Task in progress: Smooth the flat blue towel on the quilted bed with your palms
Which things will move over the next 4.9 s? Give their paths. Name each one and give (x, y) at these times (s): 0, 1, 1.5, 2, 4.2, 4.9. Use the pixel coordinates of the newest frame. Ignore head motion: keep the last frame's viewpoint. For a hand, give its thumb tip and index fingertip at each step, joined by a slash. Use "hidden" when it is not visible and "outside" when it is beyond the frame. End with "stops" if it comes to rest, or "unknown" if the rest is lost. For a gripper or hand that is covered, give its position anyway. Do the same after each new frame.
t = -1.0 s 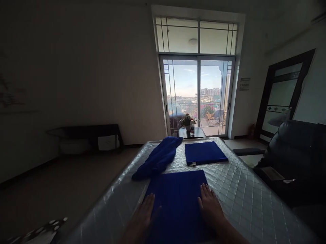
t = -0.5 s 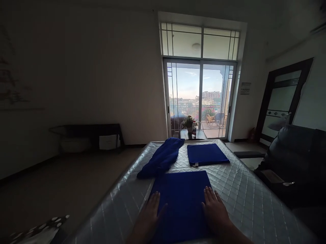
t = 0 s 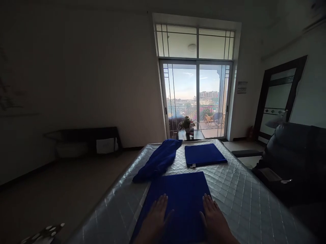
left hand: (172, 211)/(170, 198) (154, 218)/(155, 204) unknown
right hand: (200, 212)/(202, 197) (201, 212)/(202, 197) (202, 219)/(203, 203) (203, 225)/(203, 207) (200, 200)/(200, 187) (200, 197)/(202, 186)

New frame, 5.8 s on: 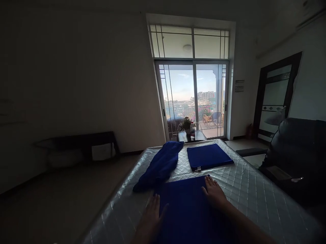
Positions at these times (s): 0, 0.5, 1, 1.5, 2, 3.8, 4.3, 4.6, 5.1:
left hand: (166, 205)/(160, 196) (159, 203)/(154, 196) (213, 188)/(212, 180) (171, 190)/(172, 184) (168, 188)/(161, 184) unknown
right hand: (203, 187)/(206, 178) (204, 187)/(206, 177) (205, 189)/(204, 178) (205, 187)/(206, 178) (204, 187)/(206, 178) (204, 182)/(204, 175) (202, 183)/(204, 175) (204, 186)/(203, 177) (204, 197)/(206, 186)

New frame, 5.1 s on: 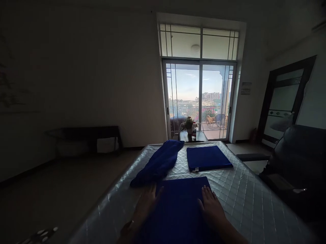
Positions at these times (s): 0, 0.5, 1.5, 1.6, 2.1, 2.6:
left hand: (162, 188)/(156, 183) (184, 196)/(183, 188) (164, 205)/(162, 194) stops

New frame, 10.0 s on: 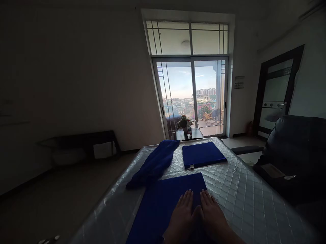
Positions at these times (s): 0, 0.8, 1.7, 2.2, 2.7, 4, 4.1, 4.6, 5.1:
left hand: (200, 208)/(195, 194) (155, 212)/(151, 200) (155, 212)/(149, 201) (156, 213)/(149, 200) (155, 208)/(149, 199) (162, 194)/(156, 187) (161, 194)/(156, 187) (159, 192)/(152, 187) (157, 191)/(149, 187)
right hand: (199, 207)/(200, 194) (198, 207)/(200, 194) (194, 195)/(196, 184) (195, 192)/(198, 182) (195, 192)/(198, 182) (196, 192)/(198, 182) (196, 192)/(198, 182) (195, 192)/(197, 182) (194, 193)/(195, 180)

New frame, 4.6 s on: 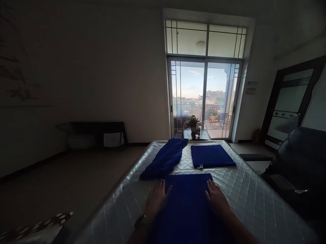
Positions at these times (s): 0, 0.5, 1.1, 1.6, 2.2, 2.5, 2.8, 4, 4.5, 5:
left hand: (171, 187)/(164, 181) (169, 186)/(161, 181) (169, 186)/(161, 180) (170, 184)/(160, 181) (204, 183)/(206, 177) (179, 182)/(179, 176) (174, 180)/(169, 175) (174, 180)/(169, 175) (196, 187)/(193, 179) (194, 182)/(191, 175)
right hand: (206, 192)/(207, 182) (205, 192)/(205, 180) (203, 182)/(205, 174) stops

